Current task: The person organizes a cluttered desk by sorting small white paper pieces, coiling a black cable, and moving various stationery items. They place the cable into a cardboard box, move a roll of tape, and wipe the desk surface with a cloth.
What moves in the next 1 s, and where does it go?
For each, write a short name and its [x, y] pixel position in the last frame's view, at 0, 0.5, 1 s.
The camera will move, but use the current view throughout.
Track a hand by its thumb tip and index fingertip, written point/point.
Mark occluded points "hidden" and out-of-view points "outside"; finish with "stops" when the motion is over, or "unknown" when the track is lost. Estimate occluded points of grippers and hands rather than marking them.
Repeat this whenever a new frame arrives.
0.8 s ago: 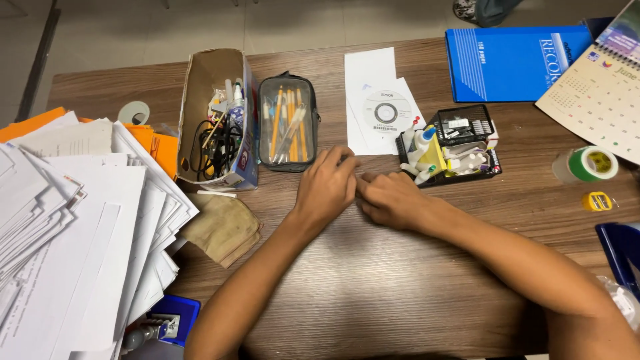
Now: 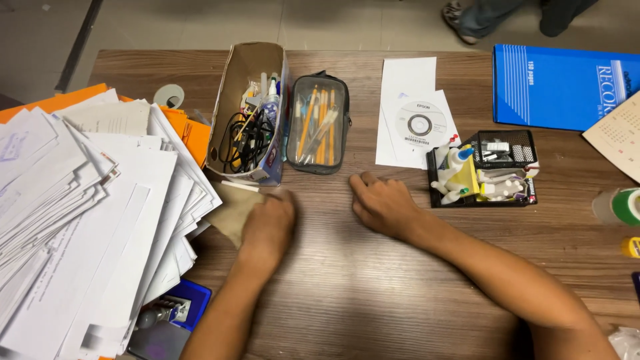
tan cloth: [240, 212] [320, 187] [334, 186]
left hand: [276, 218]/[279, 201] [348, 203]/[349, 186] [329, 187]/[334, 166]
right hand: [358, 200]/[359, 186] [357, 200]/[348, 164] [343, 191]/[339, 165]

